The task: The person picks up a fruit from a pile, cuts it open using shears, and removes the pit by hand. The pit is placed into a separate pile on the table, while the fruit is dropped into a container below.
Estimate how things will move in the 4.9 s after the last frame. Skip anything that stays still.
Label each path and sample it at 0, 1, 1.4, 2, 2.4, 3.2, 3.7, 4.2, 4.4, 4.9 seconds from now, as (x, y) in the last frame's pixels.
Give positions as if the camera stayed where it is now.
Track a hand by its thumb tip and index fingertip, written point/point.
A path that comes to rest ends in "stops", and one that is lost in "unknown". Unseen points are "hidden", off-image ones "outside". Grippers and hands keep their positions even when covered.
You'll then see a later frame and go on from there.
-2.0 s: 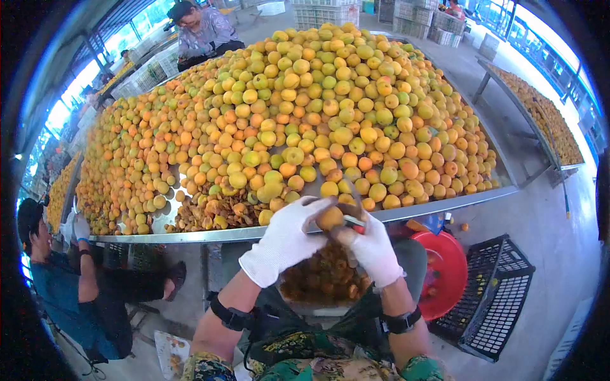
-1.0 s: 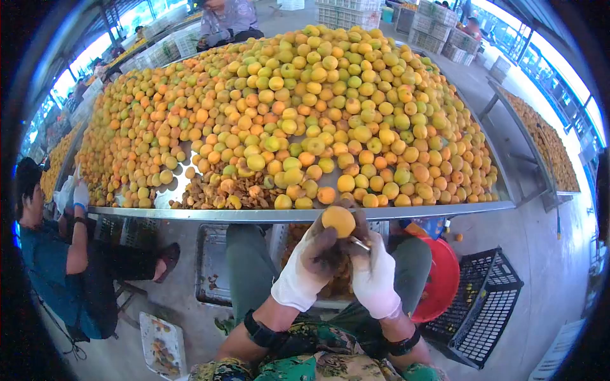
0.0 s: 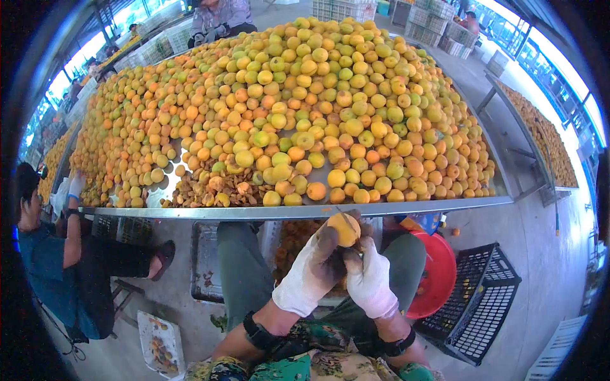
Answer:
red-handled curved pitting knife: (356, 248) (357, 256) (361, 260) (366, 266) (408, 240) (403, 200) (389, 201) (394, 220) (391, 214) (400, 210)
yellow-orange apricot: (343, 230) (344, 239) (350, 244) (345, 253) (341, 247) (340, 249) (338, 249) (338, 248) (321, 233) (328, 234)
left hand: (323, 230)/(354, 216) (347, 250)/(351, 234) (358, 256)/(361, 234) (349, 270)/(355, 248) (344, 265)/(354, 243) (322, 233)/(347, 241) (350, 267)/(348, 242) (341, 255)/(334, 228) (310, 218)/(326, 217) (338, 238)/(338, 232)
right hand: (349, 253)/(355, 238) (349, 264)/(353, 251) (355, 269)/(353, 254) (362, 276)/(362, 264) (413, 233)/(392, 237) (418, 195)/(389, 182) (388, 189)/(368, 188) (372, 204)/(369, 209) (372, 202)/(368, 199) (381, 188)/(379, 182)

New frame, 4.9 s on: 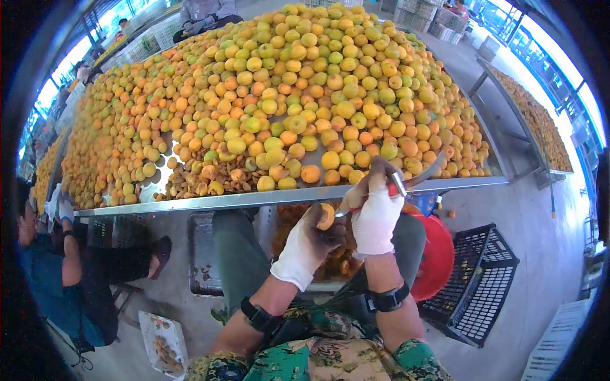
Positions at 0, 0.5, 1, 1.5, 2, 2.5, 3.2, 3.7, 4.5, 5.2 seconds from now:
red-handled curved pitting knife: (397, 187) (398, 181) (401, 159) (387, 143) (355, 135) (367, 125) (323, 131) (367, 186) (365, 201) (350, 225)
yellow-orange apricot: (325, 216) (331, 215) (335, 203) (316, 173) (299, 151) (309, 161) (304, 143) hidden hidden hidden
yellow-green apricot: (274, 156) (274, 156) (274, 156) (274, 156) (274, 156) (274, 156) (274, 156) (276, 151) (326, 195) (326, 199)
left hand: (335, 220)/(335, 214) (343, 230)/(330, 211) (340, 212)/(335, 186) (313, 163)/(314, 161) (310, 168)/(312, 147) (317, 154)/(316, 147) (309, 157)/(314, 124) (272, 155)/(266, 135) (323, 217)/(329, 171) (319, 203)/(337, 189)
right hand: (377, 166)/(374, 160) (380, 157)/(376, 159) (384, 139)/(381, 150) (367, 122)/(360, 129) (331, 129)/(329, 128) (346, 108)/(343, 115) (308, 141)/(306, 136) (344, 197)/(343, 187) (334, 210)/(331, 197) (342, 234)/(350, 209)

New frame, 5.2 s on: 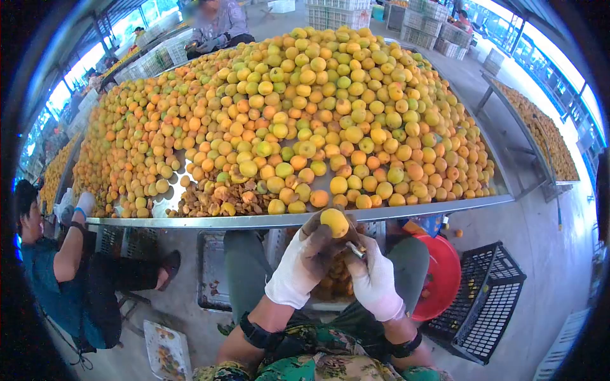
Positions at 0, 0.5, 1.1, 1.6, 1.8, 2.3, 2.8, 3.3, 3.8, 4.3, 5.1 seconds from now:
red-handled curved pitting knife: (355, 250) (353, 251) (356, 259) (375, 260) (364, 256) (367, 259) (361, 262) (362, 264) (364, 266) (374, 274) (427, 223)
yellow-green apricot: (334, 223) (337, 227) (342, 238) (343, 227) (346, 230) (355, 240) (353, 245) (355, 245) (352, 249) (349, 262) (345, 254)
left hand: (326, 230)/(343, 216) (323, 230)/(349, 224) (339, 241)/(345, 223) (335, 235)/(359, 223) (340, 236)/(360, 226) (354, 244)/(363, 230) (348, 250)/(358, 236) (353, 249)/(359, 230) (354, 253)/(361, 240) (353, 277)/(354, 259) (348, 256)/(357, 251)
right hand: (347, 258)/(355, 234) (343, 261)/(352, 239) (349, 268)/(356, 250) (358, 265)/(367, 245) (359, 261)/(364, 244) (354, 265)/(363, 251) (356, 267)/(357, 258) (364, 266)/(361, 257) (362, 270)/(359, 258) (370, 282)/(373, 272) (422, 224)/(402, 216)

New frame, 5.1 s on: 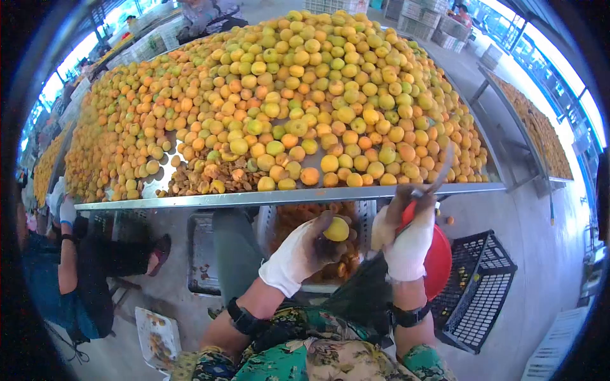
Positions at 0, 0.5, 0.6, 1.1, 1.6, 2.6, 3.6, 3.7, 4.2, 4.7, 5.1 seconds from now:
red-handled curved pitting knife: (419, 198) (408, 191) (407, 189) (391, 183) (386, 188) (395, 196) (406, 192) (403, 195) (382, 200) (381, 189) (398, 197)
yellow-green apricot: (335, 229) (341, 234) (342, 233) (340, 231) (333, 224) (334, 222) (334, 213) stops
left hand: (339, 230)/(348, 227) (324, 218)/(344, 228) (325, 218)/(346, 227) (336, 222)/(347, 227) (337, 235)/(335, 212) (347, 236)/(340, 219) (341, 219)/(336, 207) (335, 219)/(335, 208) (332, 211)/(327, 204) (343, 230)/(331, 204) (345, 233)/(333, 210)
right hand: (415, 199)/(393, 191) (414, 184)/(393, 172) (412, 182)/(390, 172) (402, 176)/(378, 174) (364, 172)/(358, 175) (377, 175)/(371, 175) (392, 168)/(383, 164) (388, 171)/(379, 168) (356, 191)/(351, 192) (380, 175)/(377, 175) (383, 176)/(380, 176)

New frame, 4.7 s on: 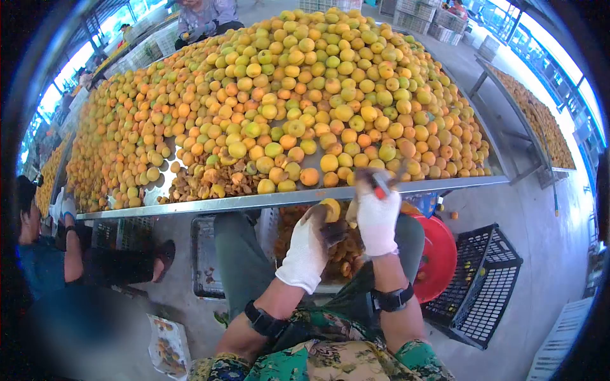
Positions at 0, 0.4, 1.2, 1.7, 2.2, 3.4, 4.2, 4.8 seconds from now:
red-handled curved pitting knife: (380, 188) (398, 195) (413, 200) (404, 189) (398, 195) (352, 173) (363, 130) (346, 109)
yellow-green apricot: (329, 211) (331, 211) (345, 216) (341, 218) (332, 225) hidden (317, 196) (303, 157)
left hand: (344, 230)/(331, 205) (346, 233)/(333, 210) (357, 235)/(348, 210) (345, 225)/(340, 209) (324, 209)/(332, 212) (325, 209)/(329, 202) (325, 186)/(322, 174) (316, 160)/(301, 141)
right hand: (379, 174)/(376, 173) (382, 175)/(379, 174) (396, 175)/(391, 171) (384, 168)/(380, 173) (378, 175)/(374, 184) (323, 168)/(324, 166) (341, 125)/(330, 129) (324, 102)/(317, 103)

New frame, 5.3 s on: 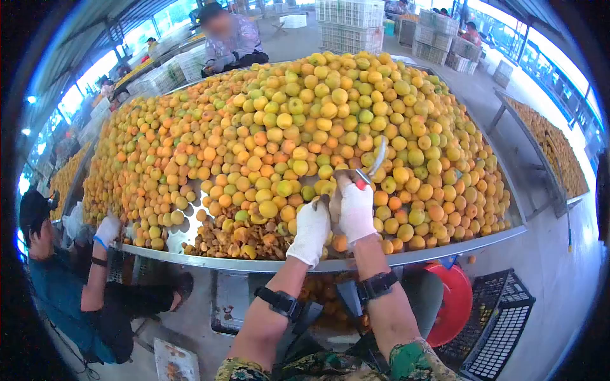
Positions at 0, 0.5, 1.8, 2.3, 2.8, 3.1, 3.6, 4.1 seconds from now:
red-handled curved pitting knife: (362, 179) (378, 174) (385, 201) (392, 206) (387, 214) (378, 194) (373, 195) (387, 199)
yellow-green apricot: (321, 222) (305, 214) (325, 236) (325, 240) (328, 237) (322, 227) (312, 212) (319, 271)
left hand: (328, 214)/(329, 204) (310, 219)/(304, 195) (332, 234)/(325, 225) (298, 220)/(327, 217) (334, 227)/(325, 227) (323, 205)/(328, 221) (287, 203)/(301, 200) (318, 270)/(325, 254)
right hand: (341, 173)/(336, 176) (359, 166)/(356, 173) (369, 185)/(360, 188) (371, 188)/(363, 190) (372, 196)/(362, 200) (359, 182)/(354, 191) (361, 176)/(358, 192) (366, 191)/(362, 194)

